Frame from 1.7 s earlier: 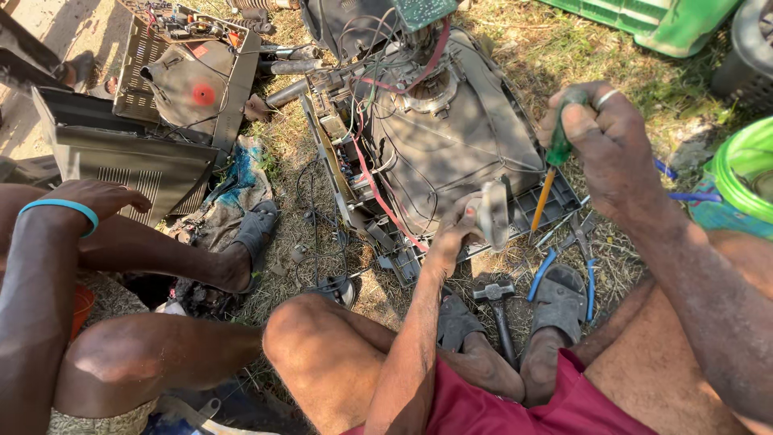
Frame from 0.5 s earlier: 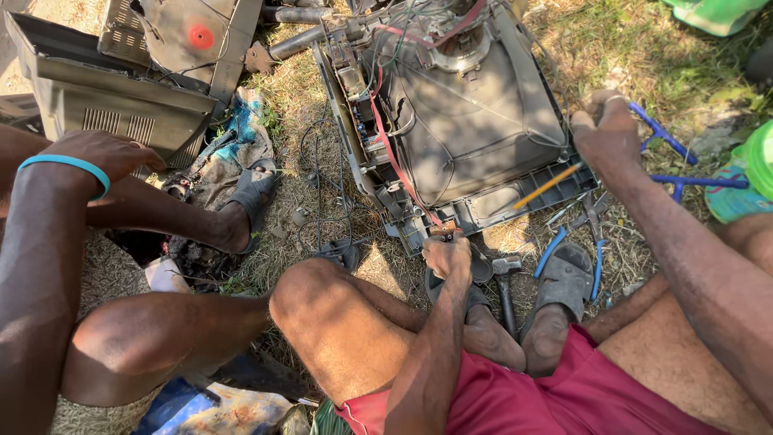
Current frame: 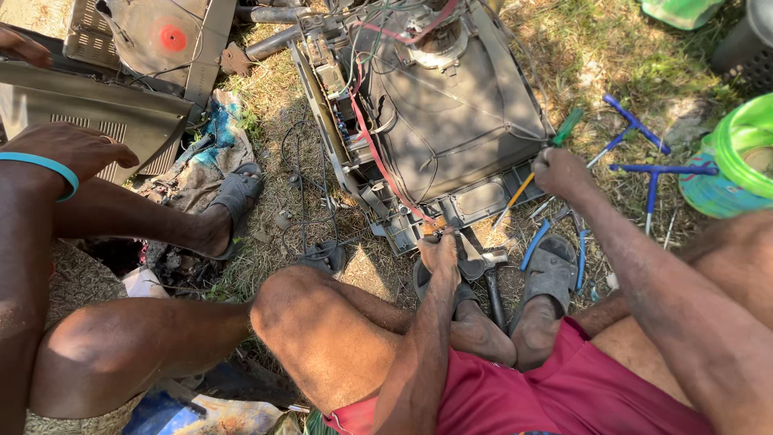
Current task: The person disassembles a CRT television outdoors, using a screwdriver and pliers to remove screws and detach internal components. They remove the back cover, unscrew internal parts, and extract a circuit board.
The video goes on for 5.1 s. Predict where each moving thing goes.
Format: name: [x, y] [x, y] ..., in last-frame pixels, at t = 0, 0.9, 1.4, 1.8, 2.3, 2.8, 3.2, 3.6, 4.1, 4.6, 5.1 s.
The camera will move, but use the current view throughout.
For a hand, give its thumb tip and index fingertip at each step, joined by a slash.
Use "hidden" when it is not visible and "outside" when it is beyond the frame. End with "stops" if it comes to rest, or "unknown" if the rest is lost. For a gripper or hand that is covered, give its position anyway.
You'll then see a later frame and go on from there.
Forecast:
blue-handled cutting pliers: [568, 224] [575, 212] [551, 216] [513, 261] [497, 251] [500, 252] [498, 247] [487, 254] stops
small metal TV speaker: [471, 259] [492, 218] [485, 221] [491, 218] [493, 222] [494, 220] [518, 227] [522, 225] [566, 215] [759, 147] hidden
left hand: [451, 222]/[435, 229] [488, 206]/[493, 205] [481, 198]/[489, 207] [482, 194]/[489, 198] [487, 202]/[493, 209] [482, 204]/[484, 205] [458, 198]/[463, 192] [477, 206]/[484, 204] [495, 234]/[497, 217] [502, 226]/[504, 216] [484, 202]/[486, 194]
right hand: [533, 168]/[532, 168] [575, 215]/[582, 219] [552, 269]/[540, 219] [511, 288]/[502, 277] [492, 262]/[486, 256] [485, 257]/[476, 260] [478, 256]/[474, 257] [521, 242]/[529, 210] [573, 201]/[582, 197] [632, 173]/[620, 171] [490, 197]/[491, 192]

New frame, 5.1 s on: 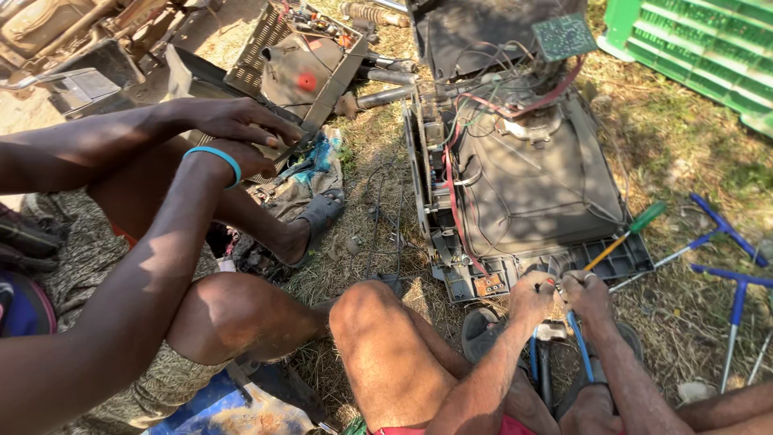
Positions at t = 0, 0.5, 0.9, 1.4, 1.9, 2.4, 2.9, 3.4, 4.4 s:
left hand: [556, 275]/[559, 268] [555, 270]/[551, 267] [558, 284]/[552, 268] [554, 278]/[552, 271] [554, 297]/[548, 275] [558, 292]/[548, 274] [551, 248]/[543, 238] [534, 193]/[530, 180] [539, 214]/[536, 180]
right hand: [561, 273]/[562, 270] [547, 270]/[545, 266] [547, 275]/[545, 271] [546, 276]/[544, 273] [546, 284]/[547, 281] [541, 283]/[540, 279] [551, 256]/[557, 247] [542, 192]/[550, 179] [553, 210]/[538, 190]

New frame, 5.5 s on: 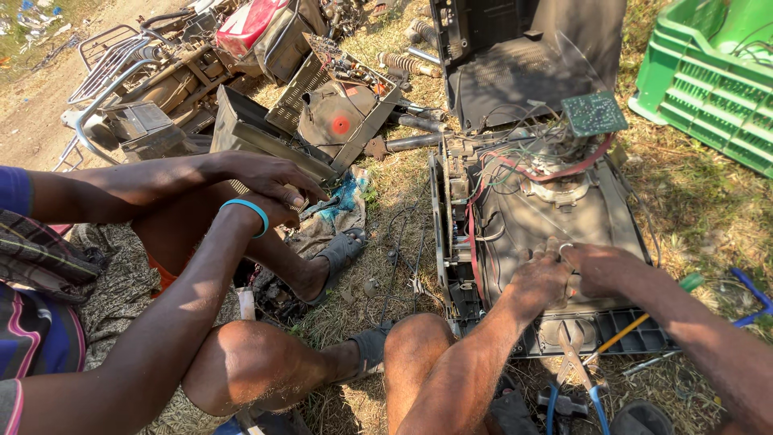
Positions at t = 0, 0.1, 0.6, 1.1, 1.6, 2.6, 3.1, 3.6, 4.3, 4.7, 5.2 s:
left hand: [572, 294]/[574, 255] [571, 296]/[573, 252] [569, 298]/[579, 253] [562, 296]/[573, 266] [559, 304]/[574, 256] [556, 303]/[568, 261] [556, 301]/[573, 254] [548, 299]/[566, 264] [564, 296]/[566, 264] stops
right hand: [591, 283]/[563, 250] [590, 285]/[563, 249] [577, 286]/[557, 249] [570, 285]/[558, 255] [568, 282]/[557, 249] [572, 282]/[561, 253] [565, 282]/[563, 259] [562, 287]/[560, 258] [566, 285]/[554, 250] [577, 276]/[564, 261] [581, 303]/[578, 276]

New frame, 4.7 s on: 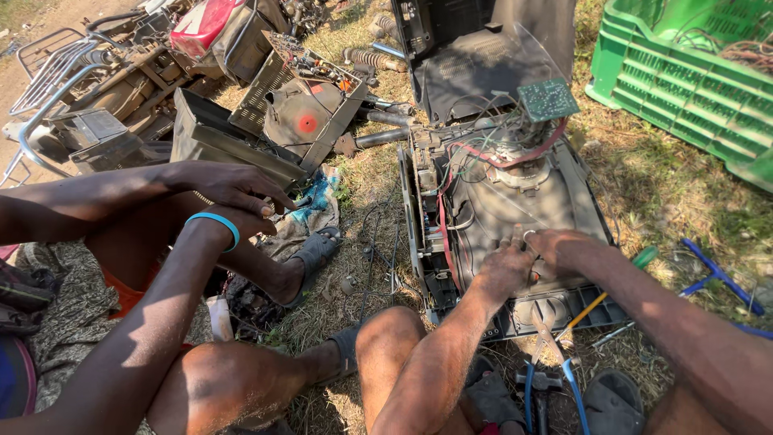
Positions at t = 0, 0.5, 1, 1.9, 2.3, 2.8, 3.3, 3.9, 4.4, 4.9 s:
green-handled screwdriver with orange shaft: [601, 297] [601, 297] [601, 297] [601, 297] [608, 288] [623, 275] [571, 301] [561, 308] [555, 312] [555, 312]
small brown and green circuit board: hidden hidden hidden hidden hidden [483, 333] [483, 333] [478, 321] [523, 336] [546, 333]
red ribbon cable: [444, 239] [444, 239] [444, 239] [444, 239] [444, 239] [444, 239] [444, 239] [449, 256] [459, 271] [474, 263]
left hand: [537, 278]/[539, 238] [536, 280]/[535, 246] [531, 286]/[533, 260] [526, 284]/[529, 261] [523, 277]/[526, 265] [511, 256]/[514, 240] [475, 277]/[469, 283] [486, 321]/[474, 310] [508, 309]/[513, 314] [524, 301]/[531, 292]
right hand: [544, 257]/[532, 243] [549, 282]/[545, 257] [587, 282]/[589, 265] [638, 288]/[644, 286] [646, 274]/[651, 274] [676, 244]/[676, 241] [571, 265]/[577, 262] [570, 290]/[583, 279] [546, 341]/[526, 320] [562, 303]/[533, 309]

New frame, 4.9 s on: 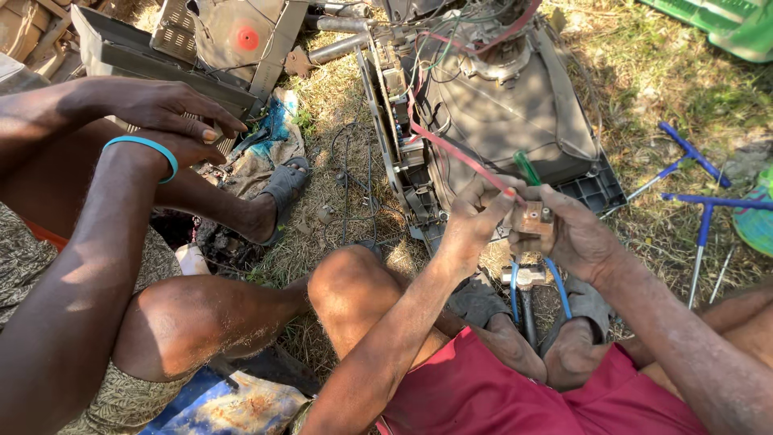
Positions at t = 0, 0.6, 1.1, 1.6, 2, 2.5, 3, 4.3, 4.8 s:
small brown and green circuit board: [533, 220] [531, 161] [524, 162] [520, 173] [521, 162] [508, 175] [518, 179] [527, 179] [527, 177]
red ribbon cable: [457, 153] [472, 97] [463, 85] [464, 90] [454, 72] [454, 90] [474, 97] [478, 90] [493, 95]
left hand: [510, 192]/[515, 184] [527, 139]/[517, 142] [528, 130]/[518, 153] [532, 147]/[529, 155] [512, 108]/[528, 130] [498, 134]/[511, 147] [510, 138]/[532, 158] [519, 139]/[531, 147] [535, 193]/[532, 169]
right hand: [547, 190]/[517, 201] [550, 147]/[526, 153] [539, 142]/[509, 148] [526, 172]/[505, 186] [523, 143]/[500, 132] [511, 161]/[493, 180] [527, 190]/[510, 195] [522, 190]/[527, 194] [549, 171]/[527, 162]

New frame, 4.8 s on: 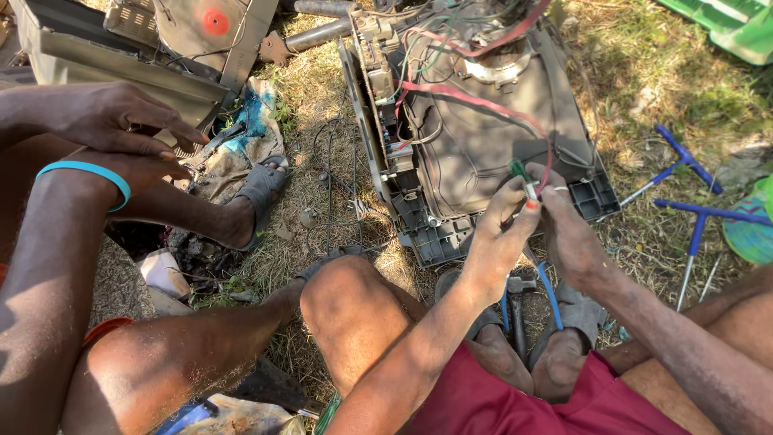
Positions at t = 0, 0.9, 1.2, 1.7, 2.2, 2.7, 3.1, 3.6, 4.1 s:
blue-handled cutting pliers: [524, 259] [521, 250] [524, 251] [569, 259] [538, 254] [526, 264] stops
small brown and green circuit board: [527, 193] [485, 208] [465, 194] [457, 219] [446, 220] [450, 216] [472, 221] [479, 227] [481, 225]
red ribbon cable: [495, 108] [475, 118] [467, 106] [457, 120] [443, 122] [450, 118] [471, 138] stops
left hand: [535, 211]/[530, 182] [501, 225]/[488, 190] [479, 202]/[464, 172] [477, 231]/[460, 198] [457, 227]/[445, 199] [464, 225]/[447, 194] [488, 233]/[469, 201] [490, 238]/[463, 201] [495, 234]/[466, 195]
right hand: [549, 186]/[524, 172] [531, 278]/[552, 271] [544, 275]/[551, 268] [573, 344]/[554, 312] [569, 308]/[554, 274] [550, 309]/[531, 263] [544, 305]/[534, 267] [553, 308]/[545, 271] [542, 308]/[538, 278]

